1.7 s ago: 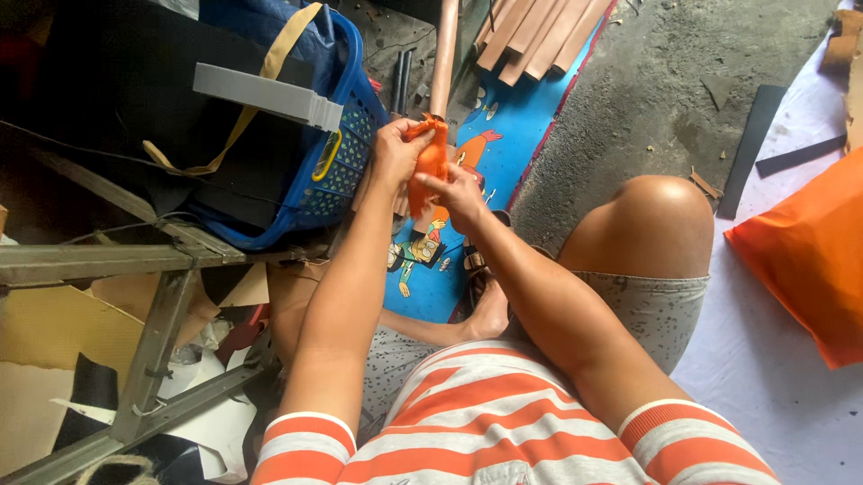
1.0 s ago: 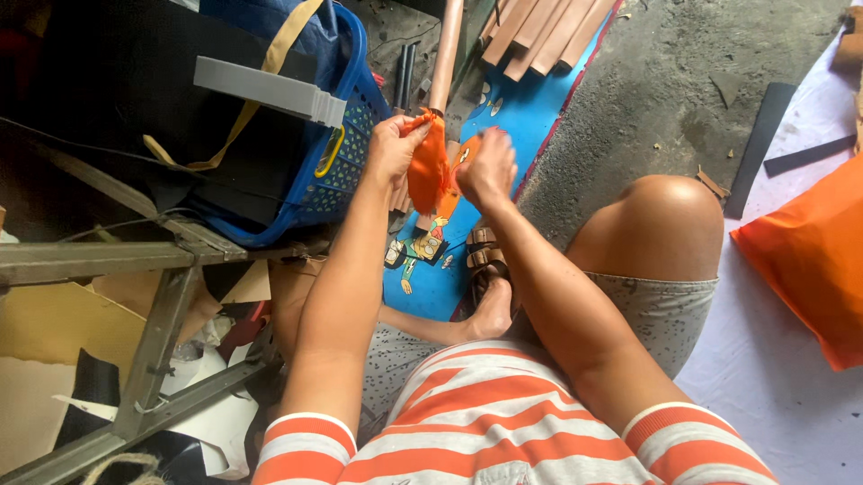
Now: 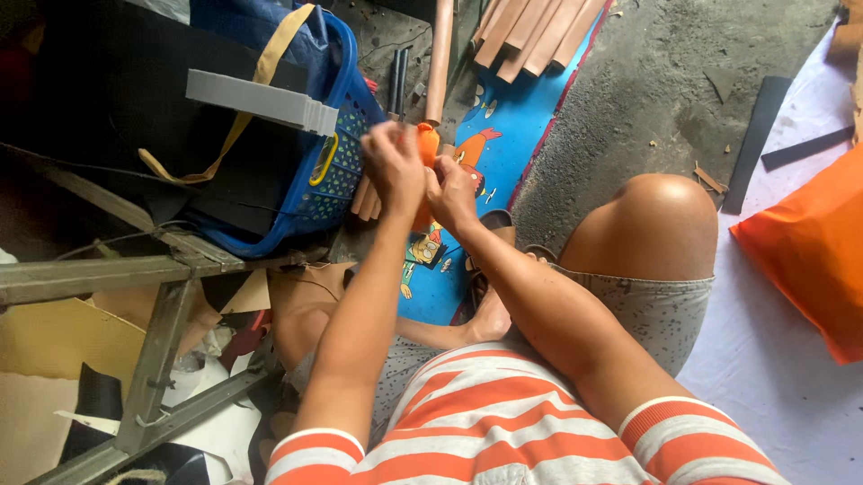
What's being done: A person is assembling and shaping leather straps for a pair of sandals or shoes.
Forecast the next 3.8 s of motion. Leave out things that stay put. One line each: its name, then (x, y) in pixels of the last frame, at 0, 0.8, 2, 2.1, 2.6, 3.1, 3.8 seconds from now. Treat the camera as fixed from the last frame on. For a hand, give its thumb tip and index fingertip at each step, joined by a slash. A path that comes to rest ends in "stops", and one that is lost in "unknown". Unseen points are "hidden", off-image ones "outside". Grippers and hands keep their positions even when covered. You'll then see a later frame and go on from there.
tan leather tube strap: (440, 61) (437, 57) (437, 54) (439, 50) (441, 77) (438, 109) (443, 124)
orange fabric strip: (427, 151) (426, 190) (423, 171) (424, 165) (438, 182) (443, 184) (445, 177)
left hand: (411, 130)/(390, 125) (430, 146)/(432, 158) (428, 167)/(430, 165) (430, 173)/(426, 166) (432, 192)/(442, 189) (442, 193)/(450, 199) (454, 199)/(460, 190)
right hand: (426, 169)/(424, 169) (439, 106)/(436, 114) (415, 74)/(424, 80) (412, 87)/(427, 92) (423, 126)/(448, 126) (430, 124)/(432, 135) (455, 168)/(462, 171)

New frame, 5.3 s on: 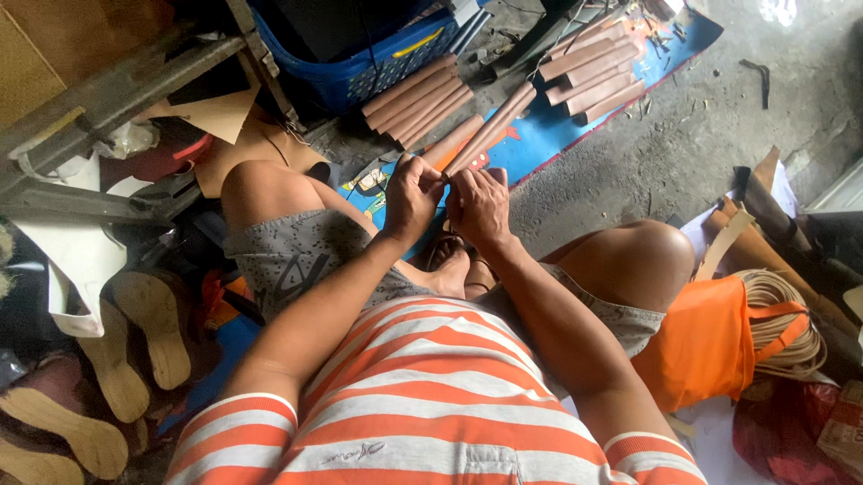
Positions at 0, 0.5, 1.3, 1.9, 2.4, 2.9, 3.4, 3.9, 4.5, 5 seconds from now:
tan leather tube strap: (491, 129) (486, 130) (486, 130) (480, 132) (478, 129) (474, 133) (469, 132) (457, 133) (447, 136) (358, 182)
orange fabric strip: hidden (439, 164) hidden hidden hidden hidden hidden hidden (506, 91) (506, 91)
left hand: (442, 181)/(437, 179) (443, 179)/(438, 164) (434, 174)/(438, 175) (434, 165)/(437, 159) (433, 160)/(424, 170) (431, 171)/(432, 180) (438, 165)/(424, 170) (443, 160)/(428, 169) (424, 162)/(415, 175) (318, 216)/(317, 229)
right hand: (453, 184)/(457, 191) (449, 185)/(452, 191) (442, 161)/(451, 169) (434, 168)/(437, 169) (444, 152)/(444, 161) (432, 155)/(435, 152) (450, 136)/(447, 140) (467, 106)/(462, 112) (478, 87)/(472, 94) (396, 135)/(398, 138)

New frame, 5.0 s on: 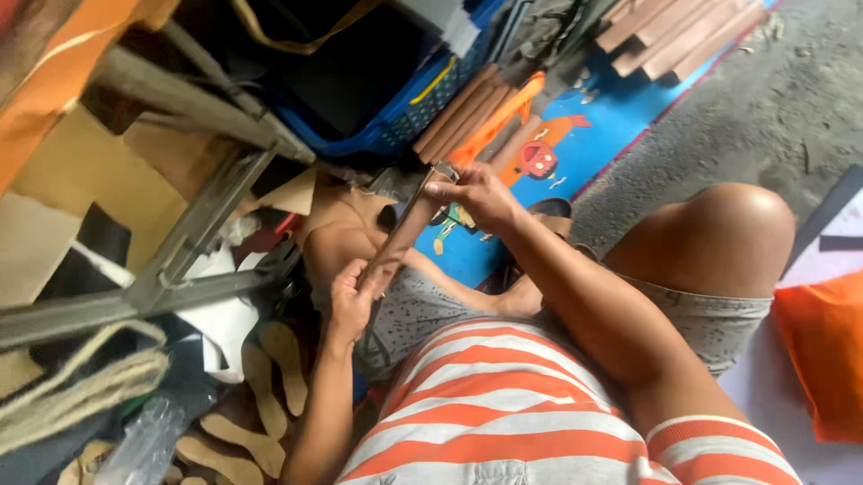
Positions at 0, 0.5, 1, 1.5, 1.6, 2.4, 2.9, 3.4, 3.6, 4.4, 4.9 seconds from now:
tan leather tube strap: (403, 233) (489, 198) (617, 228) (577, 197) (582, 191) (581, 205) (578, 210) (553, 204) (558, 203) (565, 192) (554, 202)
left hand: (380, 267)/(382, 277) (423, 199)/(416, 186) (557, 224)/(556, 209) (560, 197)/(531, 166) (553, 193)/(517, 171) (532, 202)/(519, 201) (519, 202)/(514, 204) (494, 191)/(488, 199) (466, 186)/(463, 197) (483, 180)/(475, 187) (453, 178)/(459, 188)
right hand: (421, 187)/(427, 187) (583, 209)/(563, 202) (576, 270)/(589, 197) (602, 188)/(645, 146) (626, 193)/(657, 159) (635, 225)/(654, 226) (636, 222)/(654, 217) (642, 218)/(655, 214) (672, 208)/(685, 208) (669, 194)/(659, 196) (648, 212)/(648, 205)

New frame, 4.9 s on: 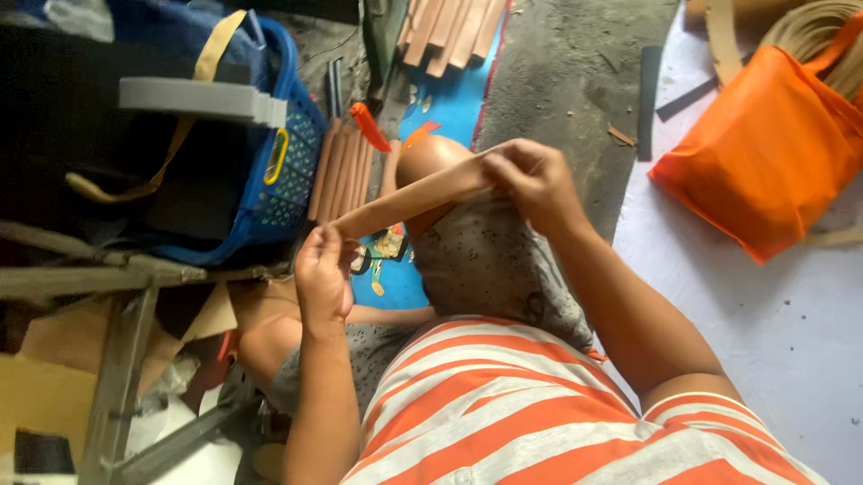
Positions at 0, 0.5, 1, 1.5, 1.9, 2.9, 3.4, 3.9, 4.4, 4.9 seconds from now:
tan leather tube strap: (415, 197) (427, 195) (430, 143) (442, 172) (421, 184) (338, 224) (395, 234) (421, 207) (455, 188) (459, 183)
left hand: (327, 223)/(339, 228) (384, 262)/(351, 199) (416, 231)/(373, 184) (393, 194)/(397, 196) (355, 201)/(359, 204) (321, 193)/(317, 190) (435, 217)/(434, 204) (448, 214)/(443, 186) (433, 235)/(407, 182) (429, 223)/(398, 186)
right hand: (483, 165)/(482, 159) (497, 147)/(499, 138) (416, 186)/(420, 177) (485, 142)/(495, 138) (472, 144)/(482, 107) (395, 257)/(394, 256) (418, 198)/(421, 164) (442, 191)/(440, 177) (504, 162)/(510, 155) (495, 162)/(501, 159)

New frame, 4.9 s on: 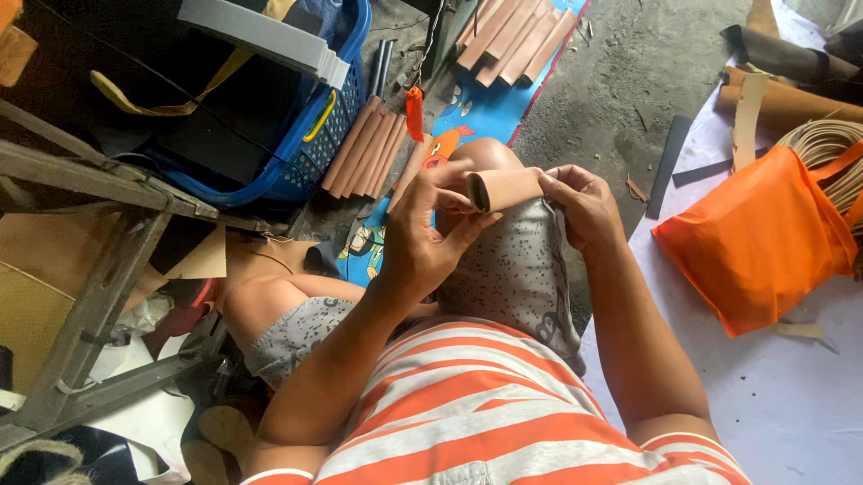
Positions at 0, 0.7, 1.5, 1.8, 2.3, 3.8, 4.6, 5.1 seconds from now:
tan leather tube strap: (508, 187) (480, 189) (503, 199) (498, 201) (495, 199) (463, 205) (462, 200) (477, 196)
left hand: (491, 216)/(469, 172) (423, 212)/(413, 198) (449, 213)/(451, 213) (425, 222)/(432, 215) (430, 213)/(434, 220) (402, 219)/(397, 227) (374, 203)/(373, 211) (398, 200)/(399, 208)
right hand: (536, 179)/(541, 177) (485, 205)/(477, 177) (475, 214)/(460, 198) (472, 214)/(458, 187) (472, 219)/(452, 200) (525, 197)/(544, 180) (549, 180)/(549, 183) (546, 184)/(550, 188)

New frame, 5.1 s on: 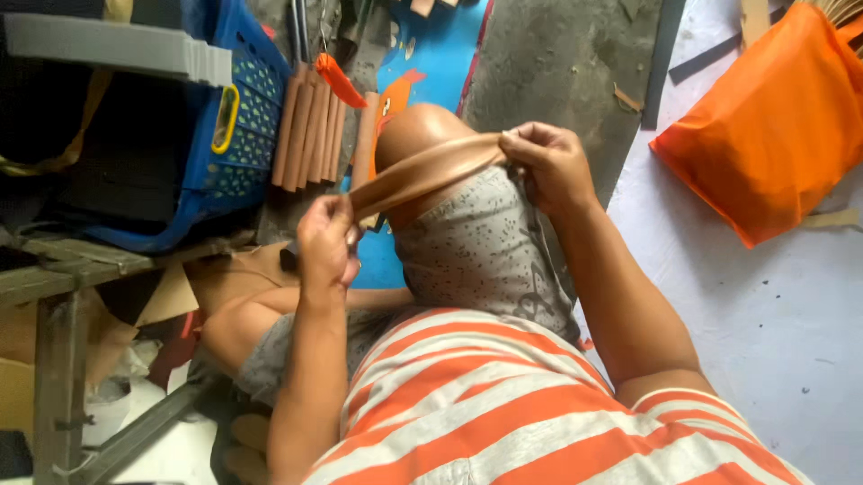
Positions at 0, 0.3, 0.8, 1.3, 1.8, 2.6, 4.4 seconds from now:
tan leather tube strap: (427, 170) (426, 162) (407, 165) (316, 223) (224, 236) (172, 184) hidden
tan leather tube strap: (364, 139) (364, 139) (364, 139) (364, 139) (364, 139) (364, 139) (384, 139)
left hand: (342, 194)/(347, 202) (330, 192)/(332, 203) (305, 185)/(302, 195) (244, 214)/(220, 145) (170, 200)/(145, 180) (29, 149)/(33, 131) (375, 185)/(370, 187)
right hand: (504, 138)/(510, 141) (514, 123)/(519, 126) (493, 128)/(513, 91) (324, 215)/(335, 243) (222, 253)/(268, 261) (266, 213)/(301, 222) unknown

